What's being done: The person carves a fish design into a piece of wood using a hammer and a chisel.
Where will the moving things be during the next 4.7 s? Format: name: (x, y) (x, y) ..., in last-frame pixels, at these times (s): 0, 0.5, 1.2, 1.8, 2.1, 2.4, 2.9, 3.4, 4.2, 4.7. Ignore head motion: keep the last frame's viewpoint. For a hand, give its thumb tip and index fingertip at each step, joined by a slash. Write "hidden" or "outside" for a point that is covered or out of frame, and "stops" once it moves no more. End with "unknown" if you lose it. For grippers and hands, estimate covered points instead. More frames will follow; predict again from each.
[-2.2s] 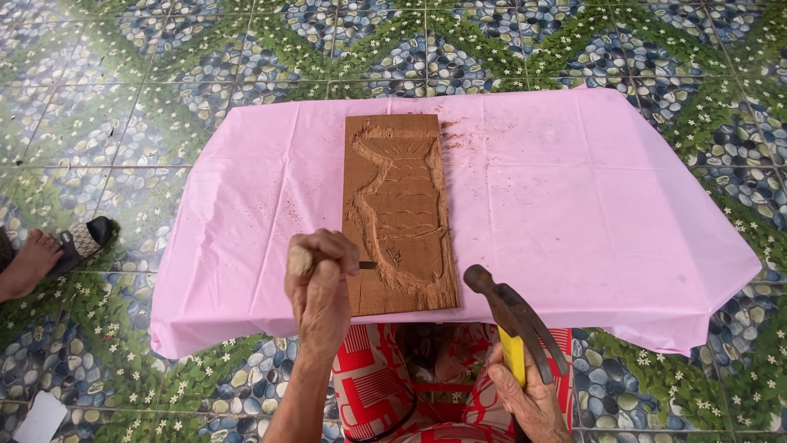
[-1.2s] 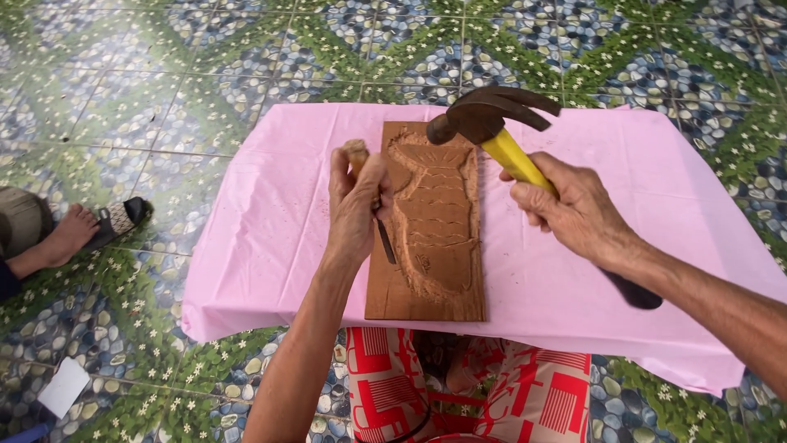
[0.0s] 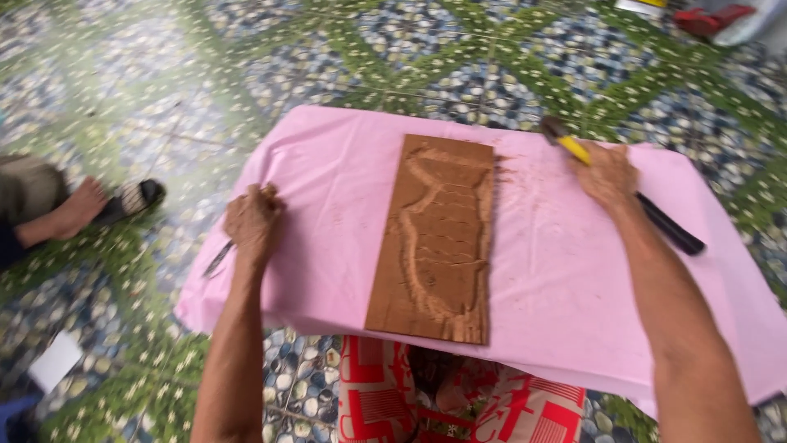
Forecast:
claw hammer with yellow and black handle: (605, 172) (592, 175) (583, 178) (587, 179) (593, 178) (577, 185) (578, 277) (590, 318) (556, 293) (567, 298)
wood-handled chisel: (240, 234) (219, 249) (212, 274) (211, 266) (213, 242) (225, 200) (404, 255) (420, 259) (439, 272) (427, 272)
left hand: (271, 198)/(264, 201) (250, 209)/(242, 225) (248, 227)/(236, 238) (252, 224)/(240, 231) (243, 220)/(230, 221) (226, 168)/(232, 170) (406, 242)/(418, 233) (448, 260)/(437, 258) (470, 264)/(461, 270) (461, 260)/(460, 256)
right hand: (563, 156)/(576, 146) (551, 156)/(565, 155) (548, 161)/(564, 156) (546, 162)/(562, 156) (553, 161)/(566, 155) (552, 186)/(557, 189) (559, 270)/(546, 292) (577, 340)/(561, 290) (548, 313)/(534, 267) (548, 316)/(533, 291)

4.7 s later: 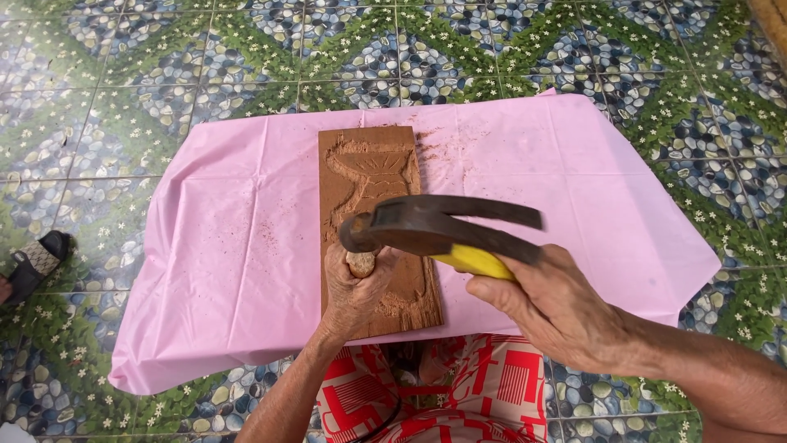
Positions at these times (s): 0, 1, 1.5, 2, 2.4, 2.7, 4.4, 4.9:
claw hammer with yellow and black handle: (489, 266) (518, 272) (557, 285) (526, 297) (526, 306) (516, 303) (488, 337) (487, 343)
wood-handled chisel: (363, 267) (338, 261) (332, 255) (354, 253) (365, 258) (369, 263) (352, 280) (352, 280)
left hand: (395, 247)/(391, 244) (357, 256)/(359, 256) (338, 243)/(345, 242) (364, 257)/(358, 229) (388, 262)/(375, 242) (398, 260)/(380, 256) (381, 270)/(371, 273) (377, 271)/(369, 268)
right hand: (474, 288)/(460, 265) (536, 284)/(490, 271) (565, 292)/(540, 248) (558, 292)/(509, 287) (561, 292)/(506, 295) (515, 324)/(487, 291) (503, 337)/(477, 329) (477, 342)/(460, 320)

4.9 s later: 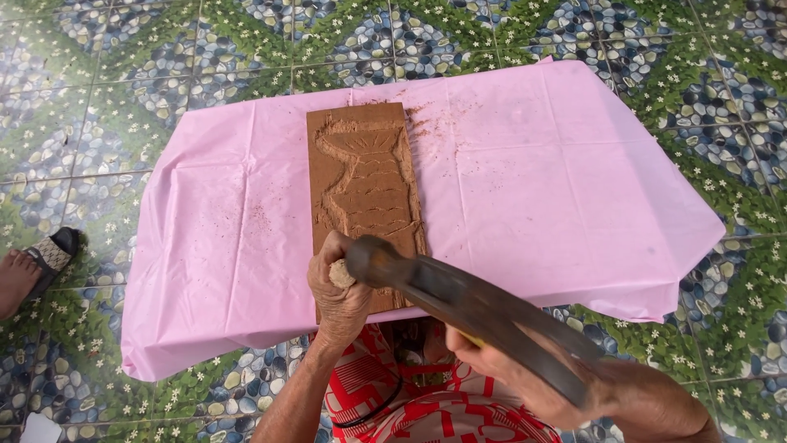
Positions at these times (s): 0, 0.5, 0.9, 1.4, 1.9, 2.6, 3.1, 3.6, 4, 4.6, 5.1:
claw hammer with yellow and black handle: (486, 330) (499, 336) (494, 300) (468, 254) (452, 237) (564, 209) (564, 243) (565, 246) (559, 247) (553, 251) (550, 250)
wood-handled chisel: (346, 273) (327, 293) (318, 247) (326, 234) (328, 232) (343, 203) (424, 219) (428, 230) (406, 223) (418, 224) (417, 228)
left hand: (372, 263)/(363, 260) (357, 267)/(338, 292) (345, 219)/(328, 238) (356, 212)/(340, 232) (355, 213)/(350, 205) (347, 189)/(347, 186) (440, 224)/(448, 213) (449, 236)/(448, 219) (435, 230)/(418, 204) (436, 229)/(425, 193) (434, 242)/(408, 194)
right hand: (477, 329)/(458, 308) (478, 358)/(462, 347) (462, 324)/(447, 308) (446, 288)/(417, 249) (430, 262)/(412, 205) (569, 215)/(529, 209) (567, 251)/(538, 238) (562, 245)/(537, 266) (557, 247)/(534, 261) (553, 248)/(531, 265) (551, 249)/(530, 269)

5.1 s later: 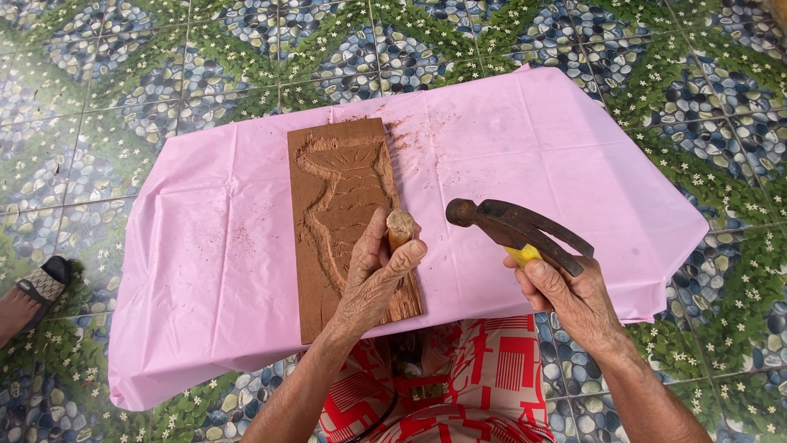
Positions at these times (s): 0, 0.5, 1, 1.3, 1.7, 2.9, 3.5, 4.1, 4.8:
claw hammer with yellow and black handle: (529, 256) (523, 255) (522, 257) (528, 245) (512, 238) (567, 214) (509, 228) (512, 226) (518, 207)
left hand: (416, 253)/(390, 207) (418, 251)/(390, 208) (422, 249)/(398, 206) (421, 251)/(413, 234) (429, 248)/(421, 225) (447, 239)/(419, 257) (440, 229)/(420, 250) (444, 229)/(425, 245) (436, 227)/(426, 231)
right hand: (529, 255)/(512, 276) (523, 255)/(507, 278) (522, 257)/(506, 277) (536, 252)/(509, 262) (519, 252)/(488, 247) (580, 228)/(541, 240) (513, 242)/(493, 250) (524, 236)/(510, 258) (521, 215)/(519, 247)

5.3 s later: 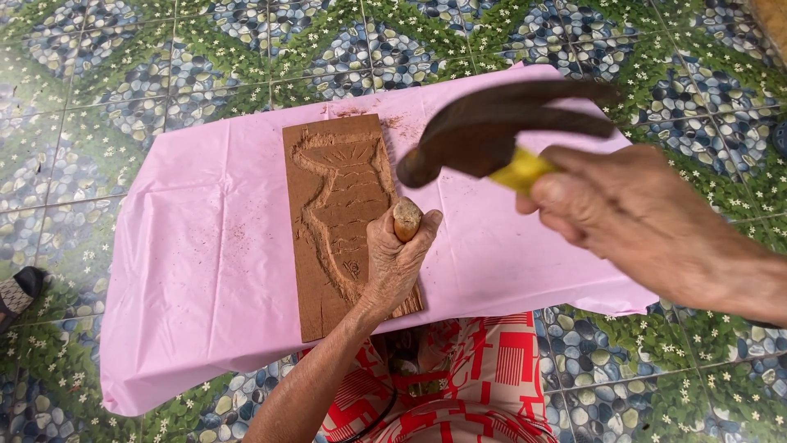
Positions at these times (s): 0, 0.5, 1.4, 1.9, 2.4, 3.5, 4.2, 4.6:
claw hammer with yellow and black handle: (535, 178) (512, 191) (521, 186) (524, 191) (522, 178) (531, 184) (550, 169) (516, 188)
left hand: (435, 217)/(409, 237) (437, 218)/(417, 234) (440, 219)/(425, 214) (440, 217)/(420, 232) (442, 217)/(429, 221) (444, 218)/(432, 219) (443, 217)/(421, 232) (442, 214)/(431, 212)
right hand: (549, 191)/(524, 215) (519, 199)/(512, 229) (525, 200)/(519, 230) (537, 201)/(523, 222) (521, 189)/(526, 219) (532, 199)/(525, 222) (553, 178)/(541, 210) (523, 199)/(503, 208)

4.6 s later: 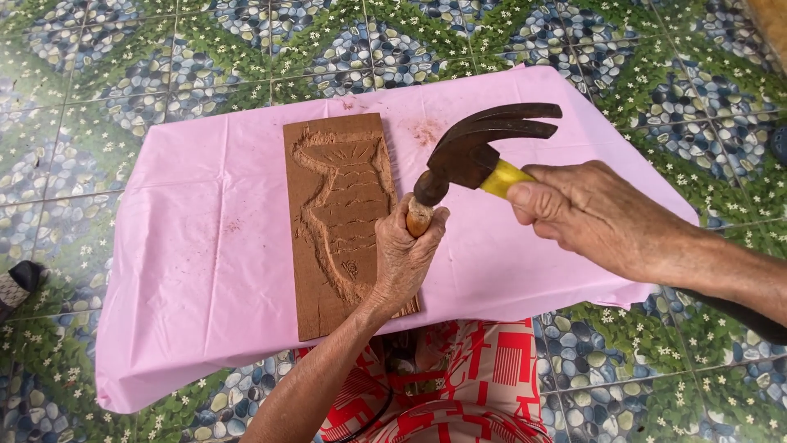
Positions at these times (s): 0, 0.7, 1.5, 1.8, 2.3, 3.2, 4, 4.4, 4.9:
claw hammer with yellow and black handle: (519, 187) (713, 103) (556, 216) (566, 231) (550, 266) (527, 288) (527, 284) stops
wood-handled chisel: (416, 226) (412, 229) (375, 199) (380, 185) (401, 216) (296, 289) (311, 250) (315, 250) (285, 246)
left hand: (445, 213)/(433, 211) (441, 216)/(417, 233) (401, 183)/(392, 180) (406, 178)/(377, 199) (435, 215)/(422, 221) (285, 290)/(282, 289) (260, 192)/(292, 196) (261, 197)/(290, 200) (265, 209)/(255, 211)
right hand: (526, 198)/(505, 207) (652, 91)/(643, 89) (541, 189)/(532, 228) (558, 200)/(539, 233) (551, 231)/(525, 262) (517, 256)/(504, 279) (514, 259)/(501, 275) stops

